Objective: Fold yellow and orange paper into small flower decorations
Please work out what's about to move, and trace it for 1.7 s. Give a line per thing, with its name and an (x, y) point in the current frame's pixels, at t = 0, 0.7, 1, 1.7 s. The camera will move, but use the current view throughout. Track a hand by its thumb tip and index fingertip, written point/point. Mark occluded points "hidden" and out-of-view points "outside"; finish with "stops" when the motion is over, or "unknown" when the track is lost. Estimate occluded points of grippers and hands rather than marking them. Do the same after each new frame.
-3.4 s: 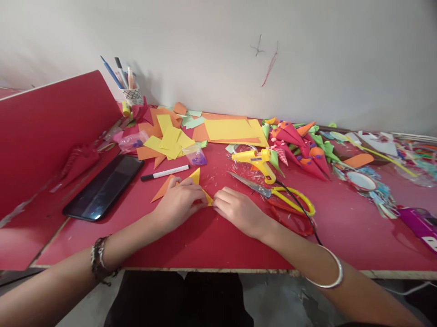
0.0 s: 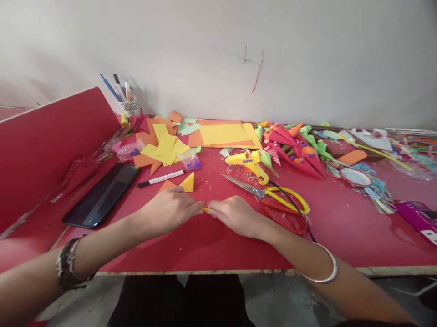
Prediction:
left hand: (201, 208)/(198, 210) (202, 205)/(190, 222) (200, 213)/(187, 218) (202, 211)/(184, 227)

